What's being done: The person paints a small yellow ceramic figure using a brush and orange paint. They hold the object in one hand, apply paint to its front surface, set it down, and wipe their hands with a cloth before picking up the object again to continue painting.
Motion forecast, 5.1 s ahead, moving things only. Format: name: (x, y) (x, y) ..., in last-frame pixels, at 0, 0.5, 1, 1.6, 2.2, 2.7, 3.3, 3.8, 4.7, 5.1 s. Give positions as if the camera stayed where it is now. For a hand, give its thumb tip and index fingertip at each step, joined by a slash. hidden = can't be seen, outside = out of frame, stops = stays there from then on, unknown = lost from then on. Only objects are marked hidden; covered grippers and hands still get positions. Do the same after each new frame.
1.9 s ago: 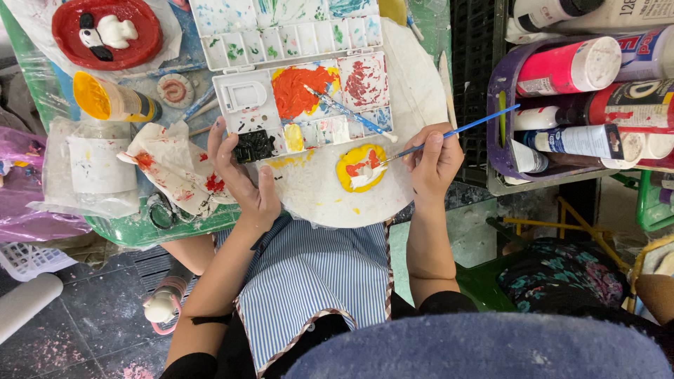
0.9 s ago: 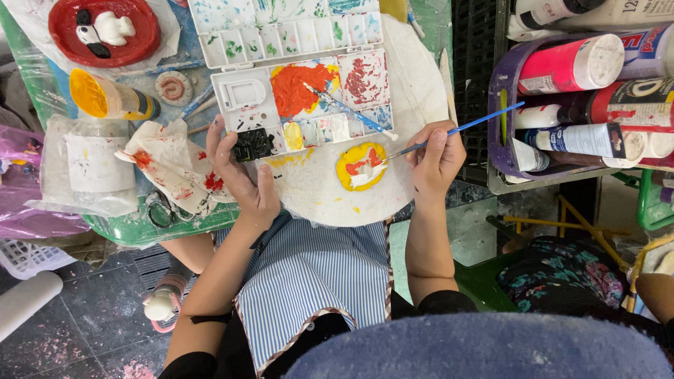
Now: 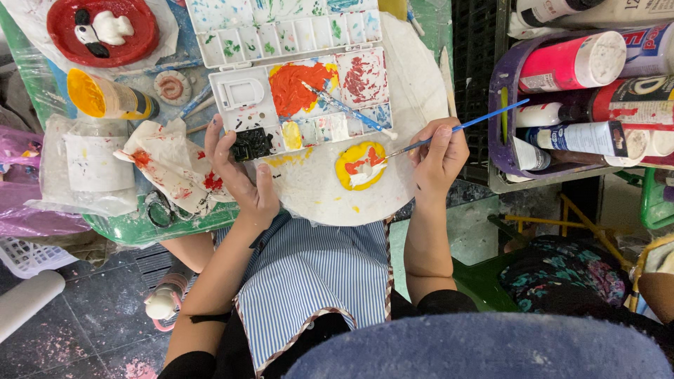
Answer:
right hand: (447, 126)/(427, 136) (457, 125)/(435, 134) (443, 126)/(427, 133) (434, 127)/(420, 137) (433, 128)/(419, 136) (431, 134)/(416, 142) (431, 119)/(419, 131) (426, 124)/(414, 135) (420, 139)/(407, 143) (430, 137)/(415, 143)

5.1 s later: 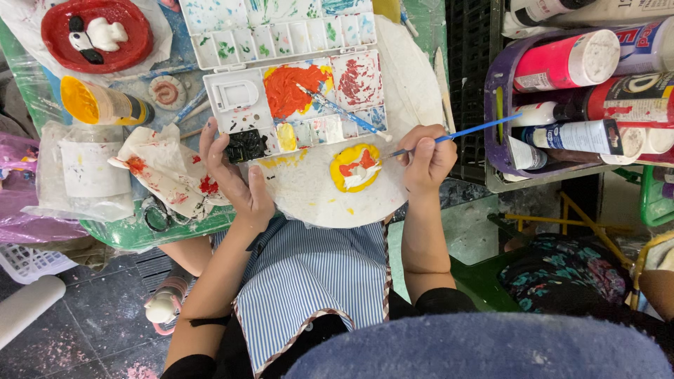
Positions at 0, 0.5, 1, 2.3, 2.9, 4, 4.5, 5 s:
blue-handled paintbrush: (448, 137) (444, 131) (444, 131) (460, 144) (440, 159) (305, 126) (300, 132) (298, 131)
right hand: (427, 137)/(412, 143) (422, 135)/(409, 144) (426, 134)/(410, 143) (450, 137)/(442, 136) (406, 158)/(402, 154) (303, 151)/(316, 152) (301, 155)/(321, 156) (300, 154)/(321, 157)

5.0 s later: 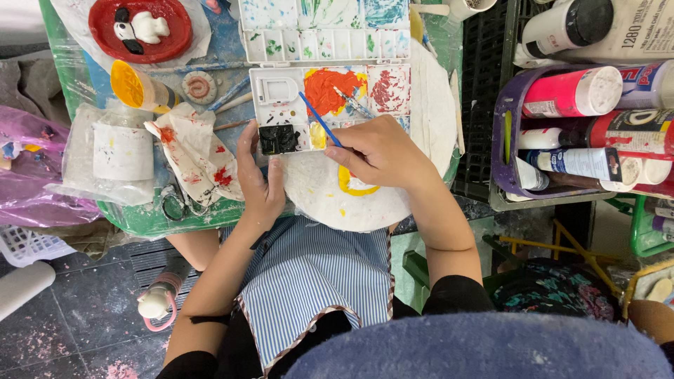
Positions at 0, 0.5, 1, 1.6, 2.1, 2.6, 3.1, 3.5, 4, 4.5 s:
blue-handled paintbrush: (327, 131) (327, 132) (326, 135) (468, 82) (408, 90) (406, 99) (420, 97) (381, 109) (380, 109) (385, 107)
right hand: (328, 152)/(346, 157) (325, 154)/(348, 155) (324, 155)/(345, 156) (414, 92)/(410, 93) (368, 93)/(370, 90) (370, 102)/(371, 95) (386, 116)/(384, 121) (363, 133)/(367, 136) stops

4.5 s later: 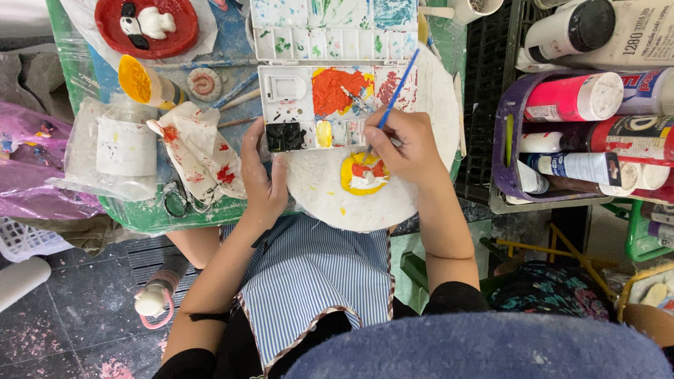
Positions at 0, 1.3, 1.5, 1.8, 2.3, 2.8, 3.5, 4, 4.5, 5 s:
blue-handled paintbrush: (390, 107) (366, 115) (366, 115) (366, 116) (489, 190) (406, 192) (390, 191) (381, 207) (447, 194) (434, 164)
small yellow ceramic figure: (363, 174) (363, 174) (363, 174) (363, 174) (363, 174) (363, 174) (362, 182) (348, 190) (341, 194) (338, 196)
left hand: (278, 156)/(260, 122) (280, 156)/(260, 121) (280, 155)/(261, 121) (280, 156)/(261, 121) (290, 168)/(271, 137) (339, 200)/(326, 164) (341, 191)/(341, 163) (334, 214)/(355, 168) (330, 224)/(336, 164) (329, 233)/(341, 160)
right hand: (368, 129)/(370, 133) (350, 141)/(355, 141) (350, 138)/(354, 140) (350, 138)/(354, 139) (476, 182)/(461, 176) (354, 199)/(400, 188) (351, 195)/(385, 190) (342, 207)/(377, 195) (440, 186)/(436, 166) (423, 166)/(407, 171)

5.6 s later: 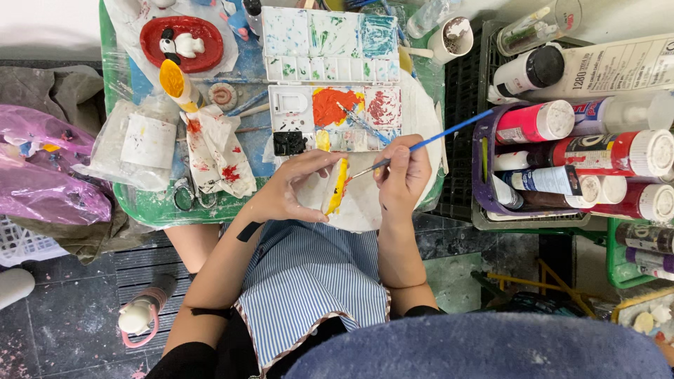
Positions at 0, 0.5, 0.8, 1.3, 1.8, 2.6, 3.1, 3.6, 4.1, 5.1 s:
blue-handled paintbrush: (419, 145) (409, 233) (406, 237) (412, 239) (418, 235) (423, 231) (421, 225) (417, 233) (414, 246) (422, 200)
right hand: (404, 147)/(392, 154) (389, 220)/(392, 206) (380, 220)/(379, 208) (385, 224)/(379, 211) (391, 231)/(382, 216) (399, 225)/(393, 209) (394, 221)/(389, 207) (390, 224)/(382, 209) (384, 232)/(378, 219) (391, 202)/(381, 195)

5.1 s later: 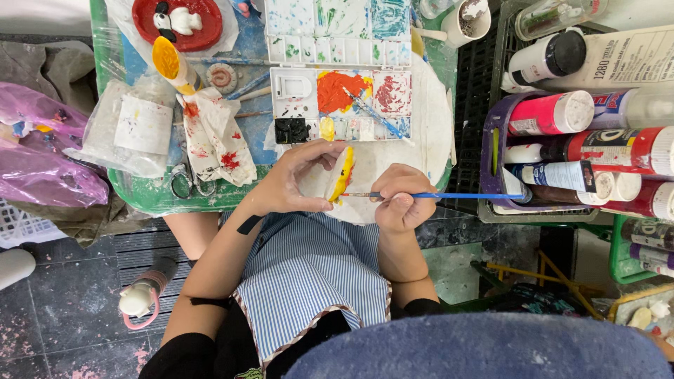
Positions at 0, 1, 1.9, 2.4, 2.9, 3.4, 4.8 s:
blue-handled paintbrush: (433, 196) (456, 168) (444, 101) (438, 134) (436, 133) (433, 131) (436, 123)
small yellow ceramic figure: (341, 175) (341, 176) (337, 157) (344, 162) stops
left hand: (330, 209)/(340, 145) (328, 210)/(339, 146) (334, 190)/(335, 129) (341, 193)/(346, 133) (343, 198)/(343, 138) stops
right hand: (401, 198)/(389, 189) (443, 154)/(426, 160) (410, 96)/(409, 94) (408, 149)/(399, 150) (403, 153)/(393, 150) (405, 152)/(389, 152) (409, 148)/(393, 149)

